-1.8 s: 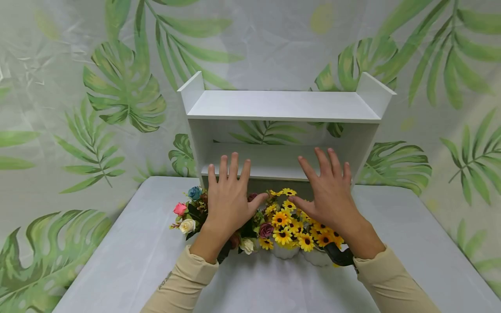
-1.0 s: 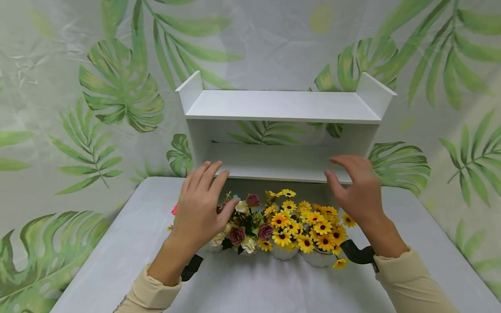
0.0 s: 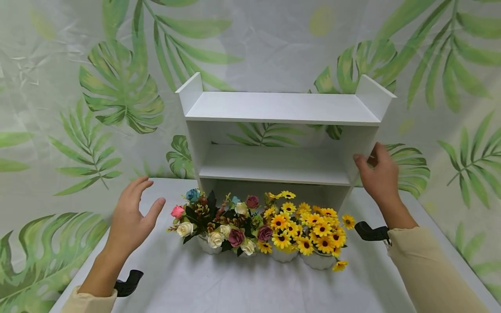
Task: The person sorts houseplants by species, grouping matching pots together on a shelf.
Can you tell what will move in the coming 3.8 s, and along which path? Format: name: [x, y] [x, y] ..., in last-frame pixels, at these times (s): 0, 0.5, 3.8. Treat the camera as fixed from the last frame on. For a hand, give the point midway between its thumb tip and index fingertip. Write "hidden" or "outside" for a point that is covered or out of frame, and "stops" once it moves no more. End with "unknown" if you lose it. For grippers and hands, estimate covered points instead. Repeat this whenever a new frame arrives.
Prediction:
white pot of pink, teal and cream roses: [207, 227] [207, 227] [188, 83]
left hand: [163, 191] [167, 205] [201, 78]

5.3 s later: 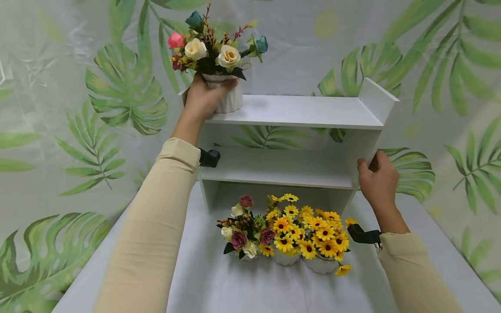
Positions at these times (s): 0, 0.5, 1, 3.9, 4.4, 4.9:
white pot of burgundy and cream roses: [246, 231] [246, 231] [246, 231] hidden [239, 137] [259, 89]
left hand: [225, 74] [215, 80] [210, 185] unknown

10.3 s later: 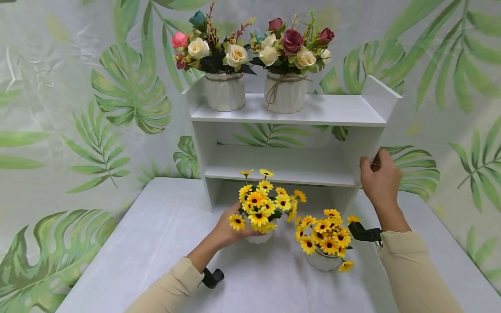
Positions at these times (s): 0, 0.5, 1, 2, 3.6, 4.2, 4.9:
white pot of yellow sunflowers: [261, 210] [242, 166] [239, 148] [235, 144] stops
left hand: [264, 213] [250, 171] [246, 156] [241, 145] unknown

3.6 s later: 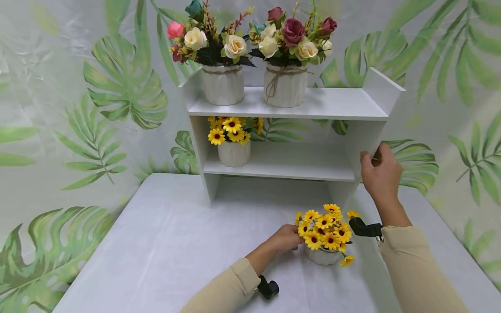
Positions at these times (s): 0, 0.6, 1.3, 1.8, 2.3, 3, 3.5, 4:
white pot of yellow sunflowers: [326, 235] [326, 235] [318, 231] [312, 228] [286, 188] [286, 150] [288, 144] hidden

